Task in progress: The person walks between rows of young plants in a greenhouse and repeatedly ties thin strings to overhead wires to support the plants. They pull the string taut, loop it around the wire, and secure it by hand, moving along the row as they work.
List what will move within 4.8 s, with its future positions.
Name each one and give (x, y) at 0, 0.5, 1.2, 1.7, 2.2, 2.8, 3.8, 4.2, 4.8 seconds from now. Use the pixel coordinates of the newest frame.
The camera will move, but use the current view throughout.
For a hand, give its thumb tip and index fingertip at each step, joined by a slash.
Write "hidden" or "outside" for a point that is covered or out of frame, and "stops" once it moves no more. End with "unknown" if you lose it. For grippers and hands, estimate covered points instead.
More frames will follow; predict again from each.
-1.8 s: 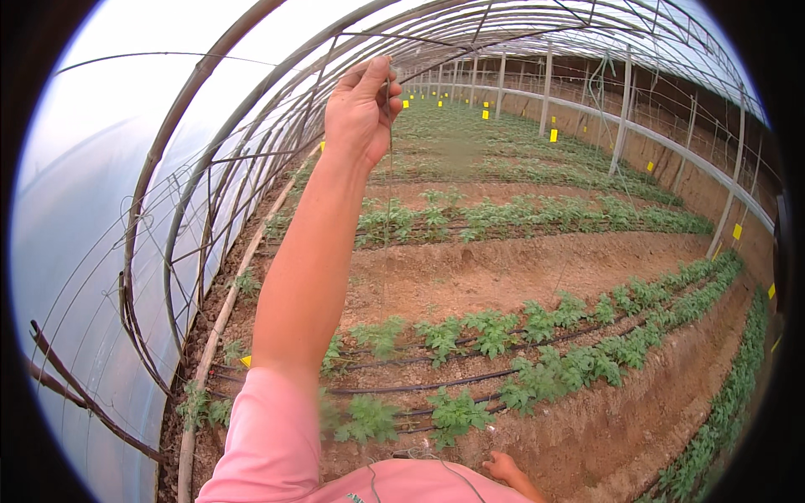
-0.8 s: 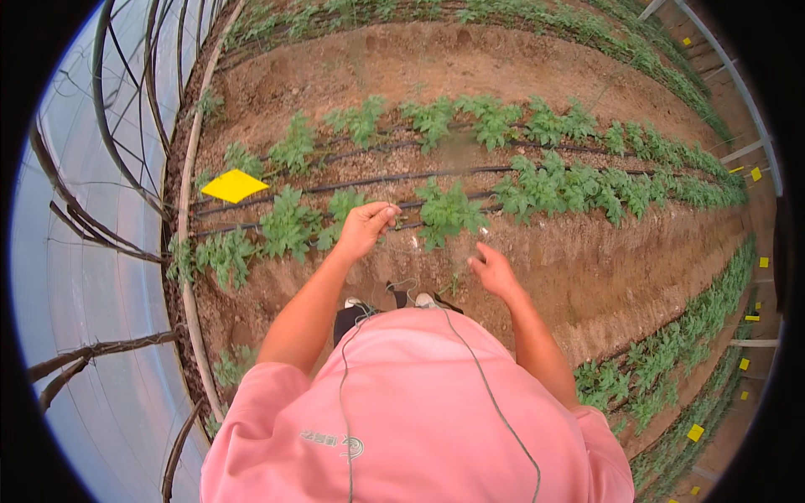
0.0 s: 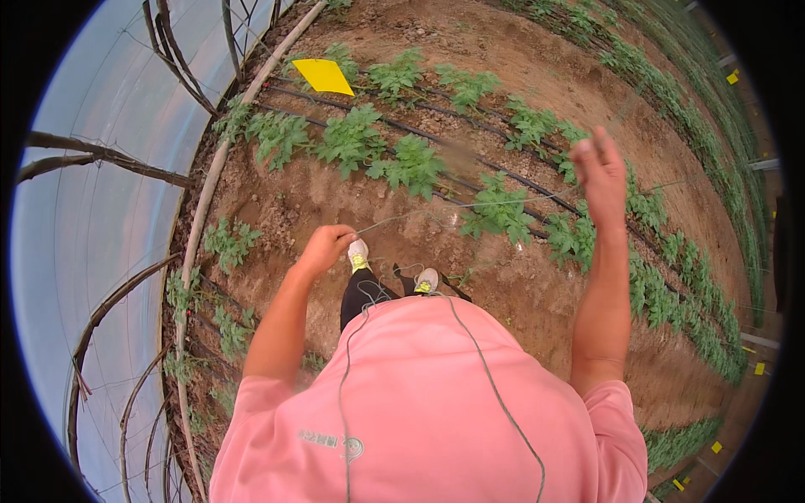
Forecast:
thin green string: (465, 205) (441, 206) (437, 136) (481, 144) (573, 126) hidden hidden hidden hidden
thin green string: hidden hidden hidden hidden hidden hidden (283, 86) (299, 179) (263, 156)
left hand: (358, 238)/(357, 238) (398, 221)/(398, 222) (405, 158)/(411, 155) (351, 187)/(352, 191) (250, 230)/(247, 212) unknown
right hand: (585, 145)/(577, 141) (474, 185)/(473, 175) (426, 139)/(428, 134) (493, 135)/(499, 122) (548, 128)/(567, 121) (495, 211)/(520, 205) (385, 202)/(407, 193) (300, 150)/(307, 145) (283, 166)/(284, 145)

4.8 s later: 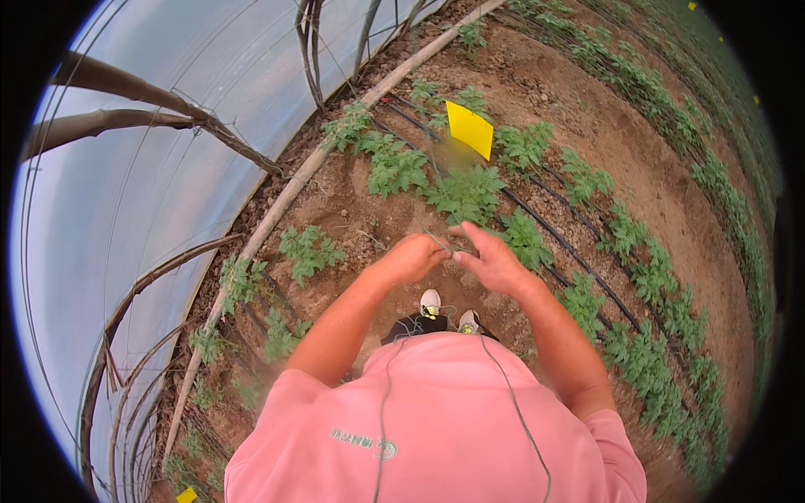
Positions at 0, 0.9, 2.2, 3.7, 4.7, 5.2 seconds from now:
thin green string: (447, 241) (551, 267) (495, 250) (567, 7) (567, 7) hidden
thin green string: hidden hidden hidden outside (360, 140) (379, 194)
left hand: (444, 256)/(439, 256) (426, 303)/(421, 307) (238, 360)/(243, 365) outside (368, 153)/(375, 152) (386, 210)/(394, 211)
right hand: (460, 256)/(461, 229) (604, 212)/(613, 217) (696, 133)/(706, 131) (527, 219)/(525, 220) (535, 234)/(547, 227) (513, 256)/(521, 247)

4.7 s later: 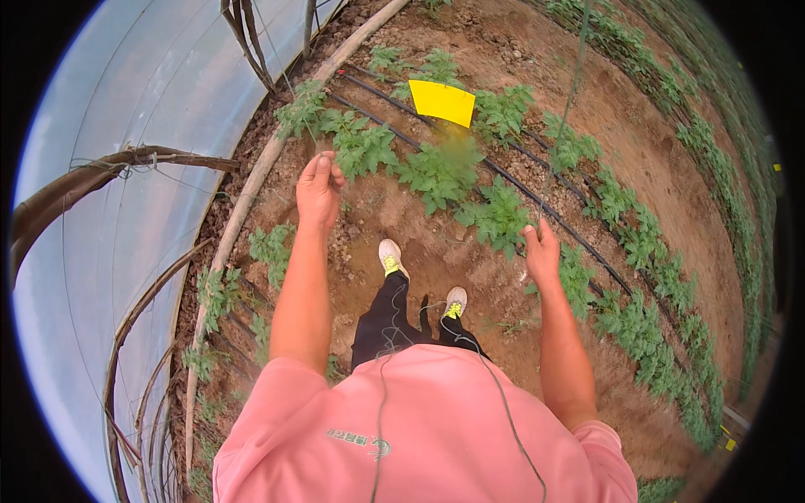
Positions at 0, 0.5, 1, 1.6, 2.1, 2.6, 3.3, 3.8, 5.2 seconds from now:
thin green string: (314, 141) (345, 207) (439, 265) (461, 265) (405, 215) (407, 173) hidden hidden hidden
thin green string: hidden hidden hidden (147, 170) (147, 170) (128, 185) (174, 254) (190, 249) (361, 420)
left hand: (326, 156)/(334, 152) (357, 226)/(366, 224) (383, 341)/(386, 343) (321, 390)/(320, 390) (151, 228)/(135, 223) (157, 182)/(152, 181) (333, 355)/(331, 352) (348, 372)/(346, 365) (367, 431)/(368, 433)
right hand: (528, 227)/(541, 216) (507, 257)/(514, 243) (441, 297)/(435, 294) (457, 266)/(462, 270) (424, 253)/(428, 254) (418, 261)/(420, 261) (197, 210)/(192, 199) (129, 178)/(124, 178) (331, 423)/(321, 410)

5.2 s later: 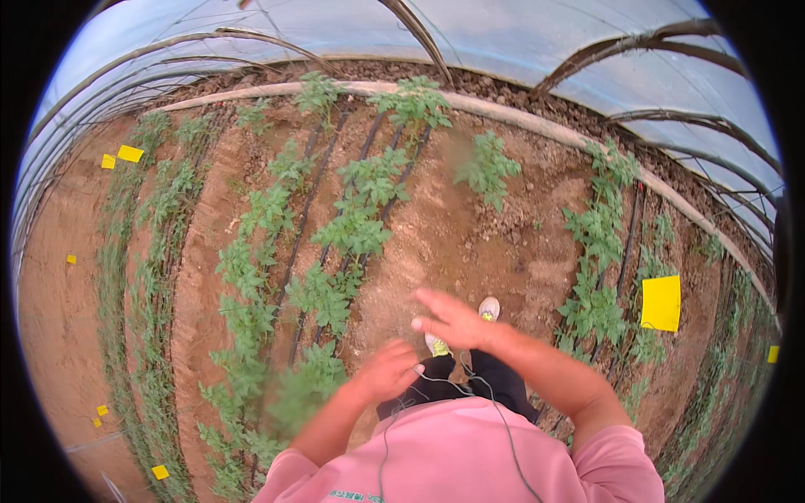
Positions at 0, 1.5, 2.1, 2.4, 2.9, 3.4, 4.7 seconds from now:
thin green string: (421, 352) (578, 277) hidden hidden hidden hidden hidden
left hand: (421, 369)/(413, 369) (552, 271)/(553, 268) outside outside outside (659, 30)/(661, 24) (648, 18)/(646, 27)
right hand: (416, 324)/(413, 298) (559, 278)/(562, 267) (667, 167)/(671, 163) (662, 26)/(658, 29) outside (668, 76)/(663, 65) (659, 14)/(659, 13)

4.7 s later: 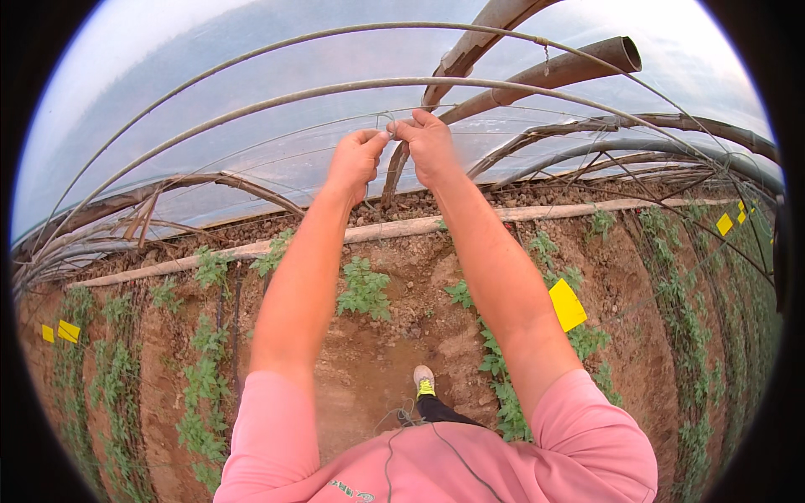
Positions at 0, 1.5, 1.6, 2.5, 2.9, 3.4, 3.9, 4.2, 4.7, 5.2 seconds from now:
thin green string: (384, 126) (297, 406) (297, 406) hidden hidden hidden hidden hidden hidden hidden
thin green string: (468, 468) (468, 468) (468, 468) outside outside (381, 301) (439, 353) (454, 400) (434, 428) (474, 471)
left hand: (386, 137)/(388, 145) (338, 432)/(334, 422) (320, 442)/(326, 428) outside (211, 465)/(265, 460) (278, 417)/(289, 413) (270, 319)/(281, 319) (355, 335)/(358, 339) (430, 345)/(427, 346) outside
right hand: (393, 125)/(406, 112) (399, 317)/(411, 296) (389, 388)/(385, 355) (617, 471)/(647, 439) (465, 390)/(456, 369) (507, 391)/(510, 376) (586, 451)/(589, 442) (583, 498)/(589, 490) outside outside

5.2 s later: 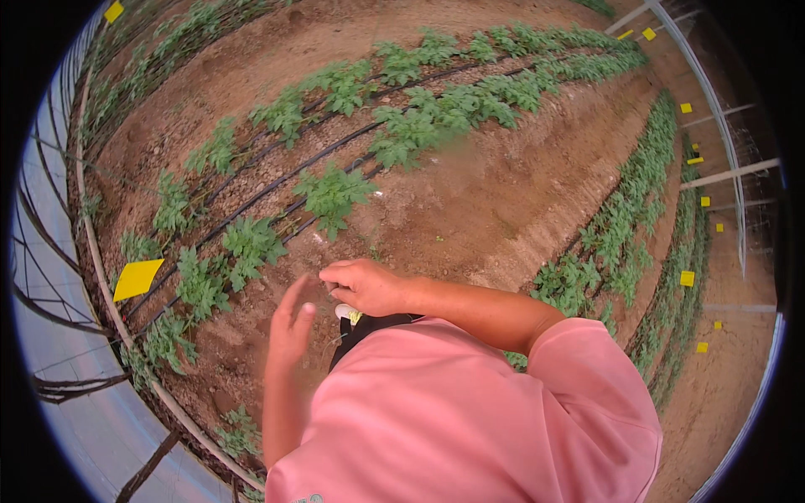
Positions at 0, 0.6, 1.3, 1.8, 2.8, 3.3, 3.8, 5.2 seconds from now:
thin green string: (321, 287) (386, 248) (509, 217) (546, 188) outside hidden hidden hidden
left hand: (314, 303)/(307, 276) (391, 249)/(390, 255) (546, 181)/(543, 179) (570, 148)/(568, 149) unknown
right hand: (334, 293)/(335, 285) (474, 233)/(476, 228) (586, 223)/(584, 223) (606, 182)/(608, 185) (690, 17)/(689, 14) unknown

